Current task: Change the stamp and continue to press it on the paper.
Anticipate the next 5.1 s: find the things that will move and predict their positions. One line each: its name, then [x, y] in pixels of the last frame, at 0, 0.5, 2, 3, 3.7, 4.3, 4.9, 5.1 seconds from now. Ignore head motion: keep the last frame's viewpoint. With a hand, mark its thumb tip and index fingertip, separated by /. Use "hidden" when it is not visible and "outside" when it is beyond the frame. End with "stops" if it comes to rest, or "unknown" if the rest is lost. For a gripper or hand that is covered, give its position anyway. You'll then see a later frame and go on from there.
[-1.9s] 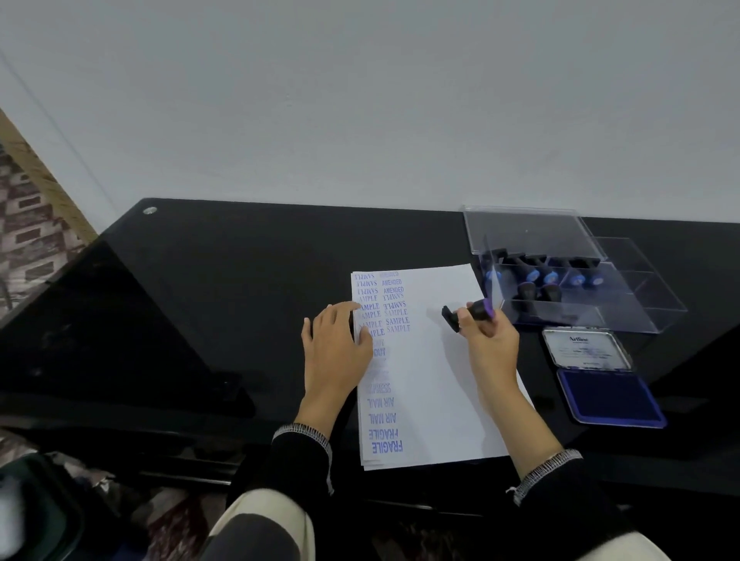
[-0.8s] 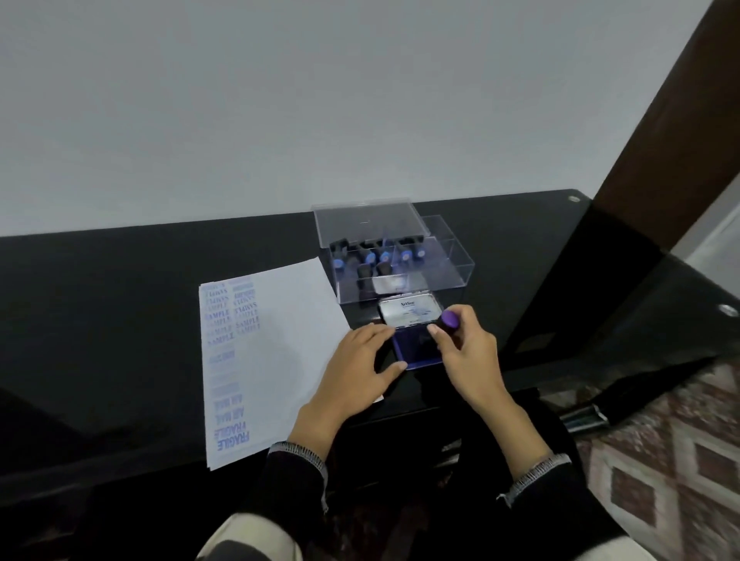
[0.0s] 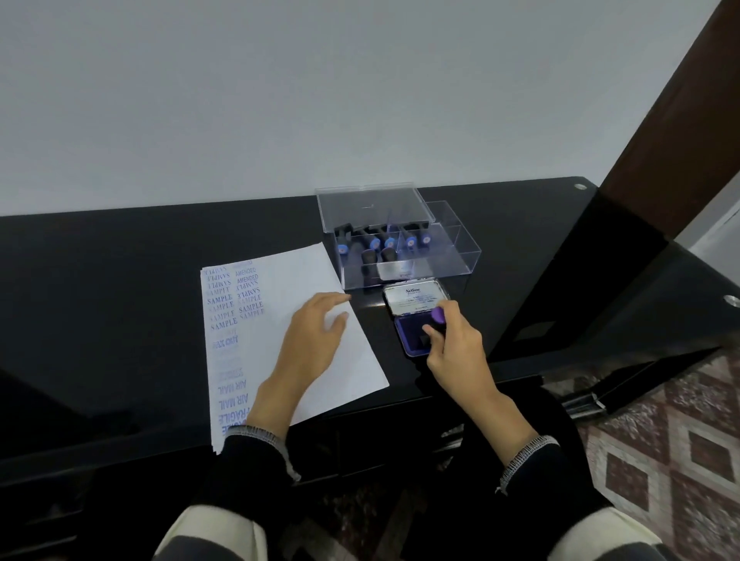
black rubber stamp with purple cap: [436, 319] [438, 319] [417, 314] [411, 309] [255, 292] [249, 300] stops
left hand: [342, 312]/[349, 296] [217, 318]/[215, 302] [220, 326]/[206, 309] [218, 326]/[205, 308] [216, 329]/[227, 312] [214, 332]/[231, 312] [216, 333]/[232, 314] [214, 331]/[226, 311]
right hand: [433, 334]/[433, 315] [436, 332]/[436, 314] [418, 329]/[406, 305] [409, 332]/[406, 315] [245, 298]/[255, 280] [239, 308]/[247, 294] [240, 313]/[246, 300] [237, 313]/[244, 296]

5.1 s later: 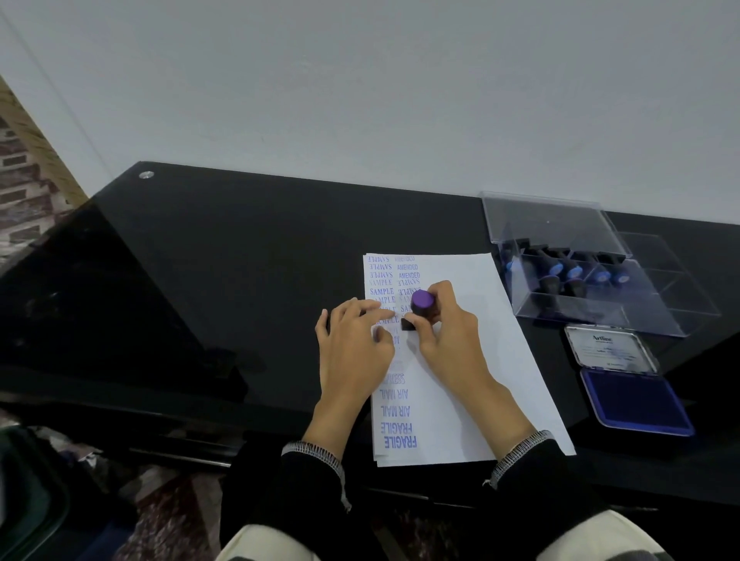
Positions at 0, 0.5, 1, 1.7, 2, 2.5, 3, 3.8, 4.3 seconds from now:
black rubber stamp with purple cap: [422, 307] [420, 307] [419, 305] [421, 305] [419, 306] [419, 305] [421, 307] [465, 294] [510, 307]
left hand: [378, 326]/[392, 307] [377, 313]/[359, 294] [381, 316]/[367, 294] stops
right hand: [408, 315]/[423, 299] [408, 316]/[418, 298] [407, 316]/[417, 300] [408, 314]/[419, 301] [405, 319]/[417, 303] [405, 317]/[416, 298] [407, 318]/[418, 303] [452, 291]/[462, 293] [495, 301]/[504, 300]

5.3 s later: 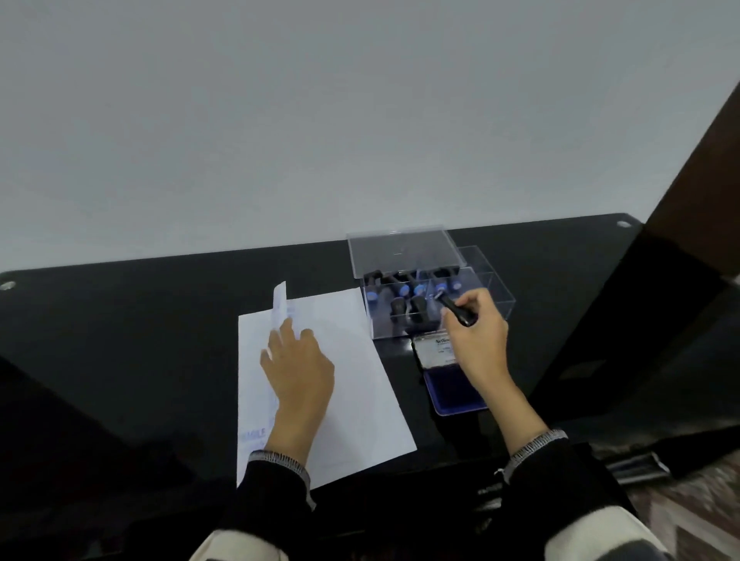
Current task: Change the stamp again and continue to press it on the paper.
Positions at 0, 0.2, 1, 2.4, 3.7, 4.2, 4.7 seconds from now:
black rubber stamp with purple cap: [459, 311] [434, 297] [387, 298] [379, 309] stops
black rubber stamp with blue cap: [372, 290] [372, 290] [372, 290] [384, 250] [439, 371] [439, 371] [447, 368]
left hand: [310, 349]/[307, 331] [282, 362]/[273, 339] [276, 362]/[266, 350] [295, 348]/[297, 351] [367, 368]/[369, 348] [352, 377]/[349, 353] [352, 378]/[349, 355]
right hand: [445, 309]/[455, 307] [425, 295]/[426, 285] [392, 298]/[387, 290] [379, 251]/[379, 255] [447, 391]/[442, 376] [447, 392]/[443, 378] [442, 375]/[450, 377]

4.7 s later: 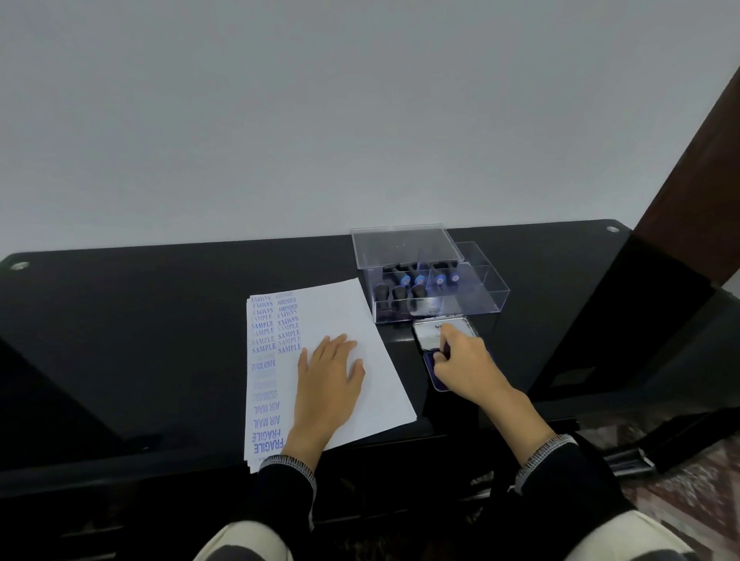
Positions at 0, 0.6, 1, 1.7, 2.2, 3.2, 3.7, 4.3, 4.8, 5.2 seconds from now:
black rubber stamp with blue cap: [445, 349] [442, 345] [444, 345] [449, 346] [440, 346] [358, 327] [301, 324] [289, 339] stops
left hand: [356, 357]/[352, 336] [357, 356]/[353, 336] [298, 336]/[300, 324] [263, 355]/[254, 338] [265, 355]/[256, 340] [261, 355]/[254, 334] [260, 353]/[255, 331] [265, 349]/[256, 334] [269, 349]/[256, 334] [262, 348]/[254, 332]
right hand: [441, 354]/[448, 355] [441, 331]/[447, 346] [443, 377]/[439, 362] [446, 328]/[458, 351] [443, 334]/[446, 349] [355, 319]/[357, 323] [296, 329]/[293, 323] [288, 348]/[282, 328] [283, 351]/[278, 331] [279, 353]/[278, 327]

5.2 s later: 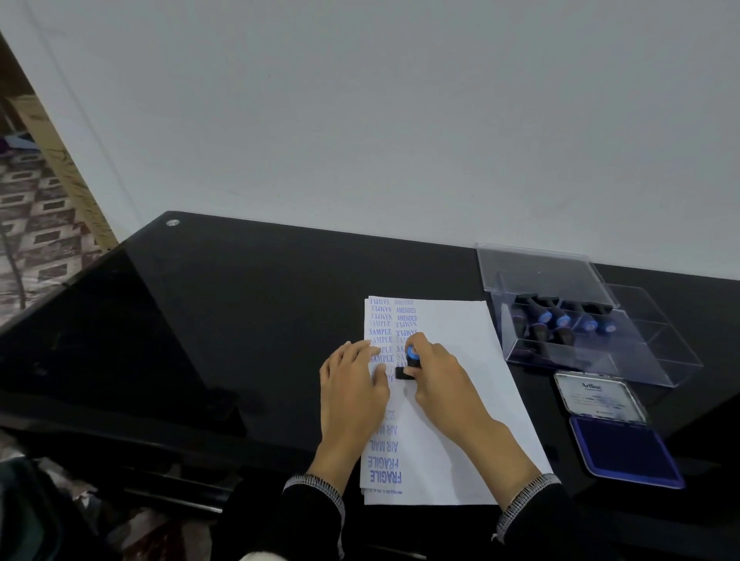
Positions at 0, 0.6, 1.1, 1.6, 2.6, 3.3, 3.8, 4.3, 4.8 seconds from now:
black rubber stamp with blue cap: [412, 360] [411, 358] [410, 359] [410, 359] [478, 355] [658, 408] [676, 419] [643, 410] [648, 412]
left hand: [382, 359]/[374, 339] [371, 357]/[360, 333] [372, 359]/[363, 336] [372, 359]/[362, 335] [375, 359]/[366, 338] [537, 416]/[530, 390] [616, 474]/[585, 403] [606, 446]/[583, 398] [435, 359]/[442, 348]
right hand: [401, 370]/[404, 341] [402, 367]/[404, 342] [401, 370]/[403, 344] [402, 369]/[404, 346] [476, 352]/[476, 343] [653, 401]/[656, 386] [663, 413]/[660, 410] [644, 427]/[643, 413] [647, 434]/[646, 418]

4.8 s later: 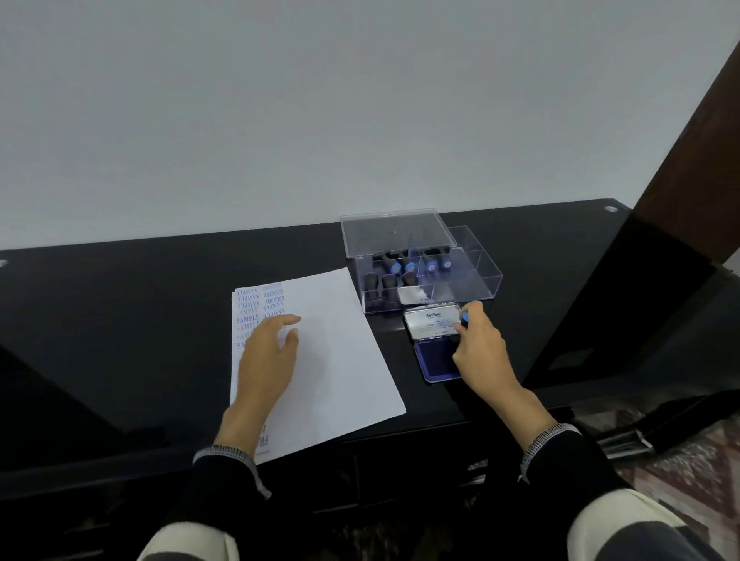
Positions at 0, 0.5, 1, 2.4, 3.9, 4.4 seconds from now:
black rubber stamp with blue cap: [464, 322] [462, 322] [464, 323] [463, 342] [276, 342] [277, 345]
left hand: [292, 329]/[298, 317] [249, 344]/[239, 325] [249, 343]/[239, 326] [248, 344]/[238, 325] [247, 355]/[262, 348] [245, 353]/[257, 342]
right hand: [467, 338]/[461, 326] [466, 338]/[462, 327] [467, 339]/[460, 326] [468, 365]/[458, 348] [276, 347]/[273, 328] [272, 352]/[273, 331]

